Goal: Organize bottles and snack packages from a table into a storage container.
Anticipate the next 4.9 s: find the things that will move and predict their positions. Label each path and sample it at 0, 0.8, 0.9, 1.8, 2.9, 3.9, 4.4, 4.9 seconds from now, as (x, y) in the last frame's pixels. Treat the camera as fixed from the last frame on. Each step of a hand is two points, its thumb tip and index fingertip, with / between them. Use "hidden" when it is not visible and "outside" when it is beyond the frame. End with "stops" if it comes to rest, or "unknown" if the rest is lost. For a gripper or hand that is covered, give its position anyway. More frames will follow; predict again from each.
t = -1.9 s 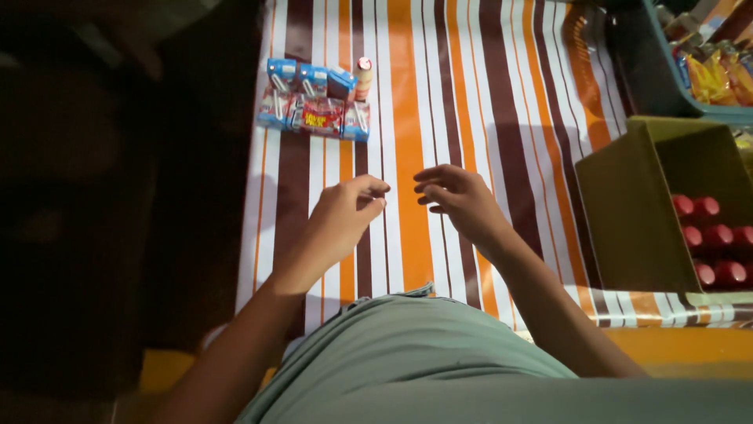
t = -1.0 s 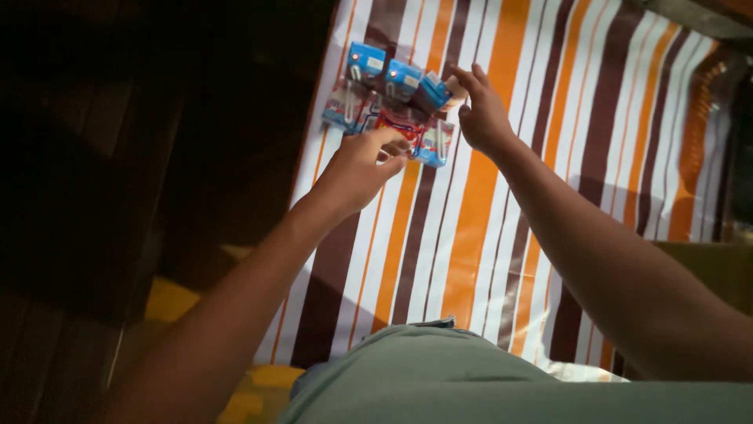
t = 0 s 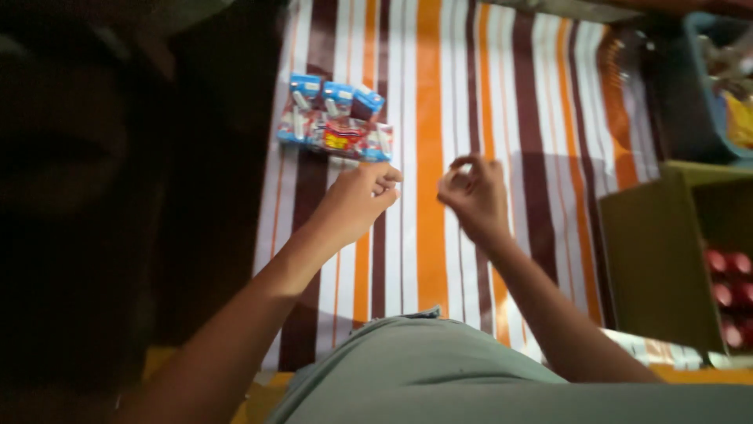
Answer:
small yogurt drink bottle with foil lid: (459, 183) (664, 273) (696, 276) outside hidden hidden (694, 221) (694, 221)
left hand: (398, 191)/(399, 179) (619, 286)/(611, 251) (645, 293)/(633, 254) outside (751, 270)/(747, 249) (750, 270)/(747, 250) outside/(750, 248) outside
right hand: (438, 188)/(454, 167) (634, 285)/(651, 248) (663, 289)/(680, 257) outside (663, 236)/(655, 224) (642, 240)/(637, 235) outside/(741, 188) outside

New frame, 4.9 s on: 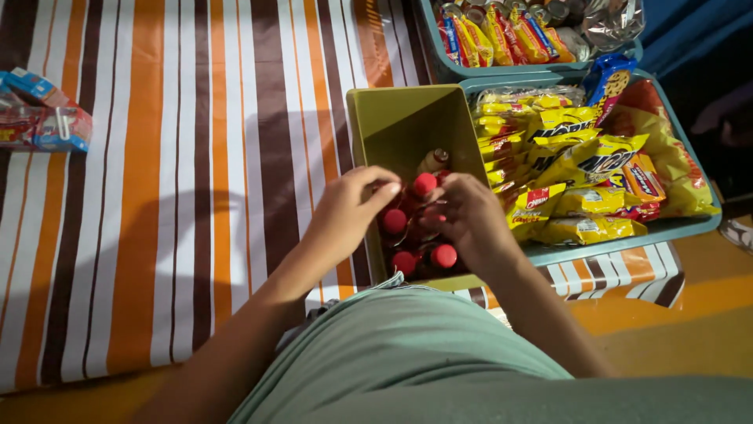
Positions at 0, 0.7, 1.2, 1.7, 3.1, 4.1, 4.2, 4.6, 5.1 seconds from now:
small blue and pink drink carton: (38, 90) (38, 90) (38, 90) (38, 90) (26, 89) (184, 236) (215, 236) (316, 223) (380, 178)
left hand: (396, 188)/(395, 182) (273, 221)/(277, 216) (61, 251)/(83, 246) outside/(1, 224) outside (192, 271)/(199, 224) (225, 271)/(226, 227) (317, 251)/(317, 203) (363, 216)/(351, 155)
right hand: (453, 183)/(446, 181) (320, 206)/(317, 203) (99, 226)/(110, 225) (50, 205)/(67, 203) (25, 89)/(22, 62) (183, 233)/(206, 210) (214, 233)/(233, 210) (328, 217)/(336, 195) (401, 176)/(407, 150)

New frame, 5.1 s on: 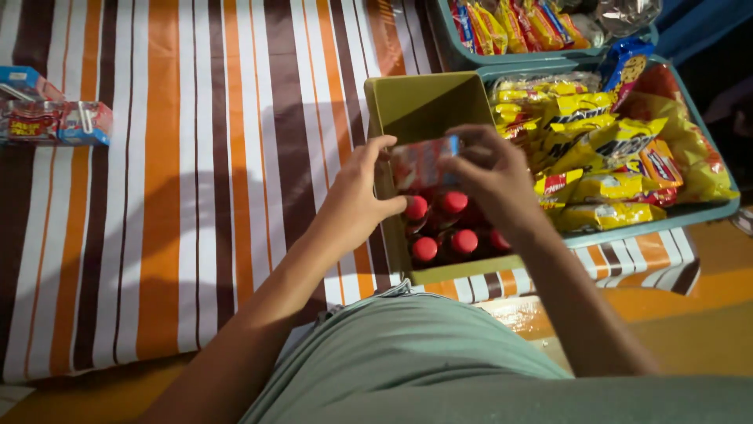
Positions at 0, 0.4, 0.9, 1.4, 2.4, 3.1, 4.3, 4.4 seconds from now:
small blue and pink drink carton: (425, 164) (437, 147) (426, 176) (427, 170) (431, 155) stops
left hand: (406, 202)/(394, 141) (399, 209)/(398, 181) (395, 208)/(395, 182) (396, 209)/(397, 185) (323, 198)/(331, 191) (181, 227)/(192, 211) outside outside
right hand: (445, 161)/(449, 135) (439, 144)/(448, 119) (415, 173)/(429, 154) (424, 176)/(417, 159) (325, 195)/(321, 193) (217, 194)/(220, 195) (51, 149)/(51, 128) (50, 139)/(41, 104)

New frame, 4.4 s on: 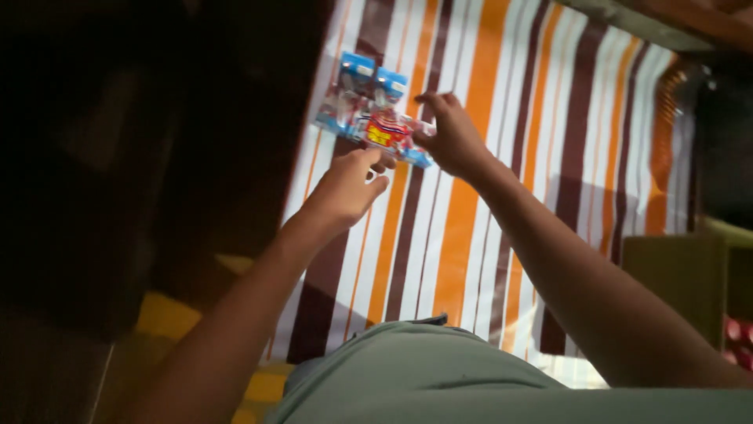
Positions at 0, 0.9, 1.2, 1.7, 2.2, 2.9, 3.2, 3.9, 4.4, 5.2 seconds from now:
small blue and pink drink carton: (391, 87) (418, 91) (445, 140) (539, 252) (720, 310) outside outside outside outside outside
left hand: (386, 180)/(389, 165) (385, 176)/(387, 165) (407, 187)/(411, 164) (522, 279)/(513, 221) (670, 325)/(650, 278) outside outside outside outside outside
right hand: (413, 136)/(416, 100) (416, 103)/(428, 74) (438, 151)/(457, 124) (527, 249)/(533, 225) (680, 294)/(670, 262) outside outside (714, 268)/(710, 251) (674, 258)/(675, 242) (714, 260)/(719, 253)

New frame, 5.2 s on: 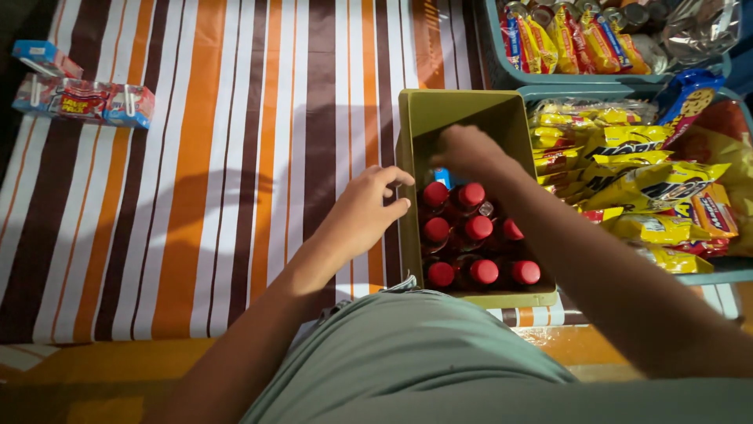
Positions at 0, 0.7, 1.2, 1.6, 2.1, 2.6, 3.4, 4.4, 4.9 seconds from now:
small blue and pink drink carton: (46, 59) (46, 59) (46, 59) (46, 59) (46, 59) (46, 59) (41, 60) (69, 148) (149, 196)
left hand: (408, 205)/(408, 185) (374, 202)/(374, 180) (282, 204)/(288, 183) (158, 219)/(168, 198) (75, 219)/(89, 195) (12, 170)/(21, 154) (8, 143)/(12, 130) (52, 178)/(50, 138) (151, 238)/(148, 170)
right hand: (433, 165)/(446, 157) (401, 189)/(393, 183) (329, 186)/(326, 180) (208, 192)/(213, 186) (118, 193)/(131, 186) (59, 137)/(70, 132) (46, 69)/(27, 39) (67, 159)/(85, 126) (138, 201)/(168, 178)

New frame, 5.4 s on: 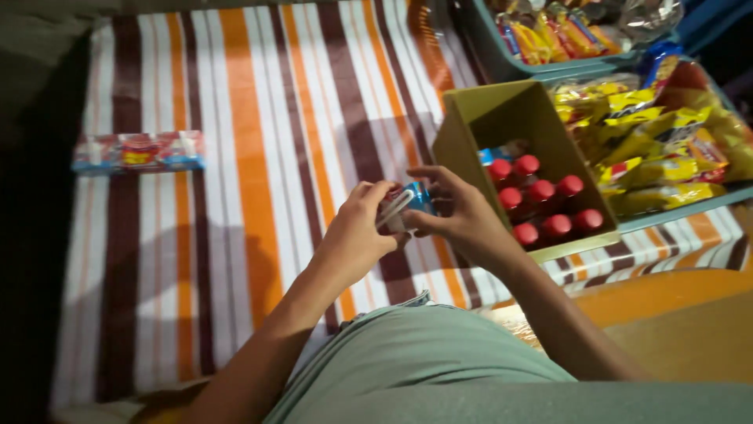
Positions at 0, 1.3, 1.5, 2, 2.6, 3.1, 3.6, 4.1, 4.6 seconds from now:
small blue and pink drink carton: (404, 208) (489, 150) (477, 162) (478, 174) (474, 183) (476, 179) hidden hidden hidden
left hand: (403, 240)/(396, 188) (500, 236)/(509, 199) (488, 242)/(506, 205) (490, 242)/(514, 200) (485, 241)/(506, 204) (498, 228)/(506, 195) (455, 220)/(457, 204) (340, 239)/(341, 218) (208, 266)/(215, 244)
right hand: (408, 222)/(408, 174) (493, 166)/(485, 133) (483, 182)/(466, 152) (478, 182)/(467, 165) (484, 175)/(468, 177) (492, 164)/(473, 157) (496, 167)/(482, 166) (358, 216)/(355, 215) (252, 241)/(260, 235)

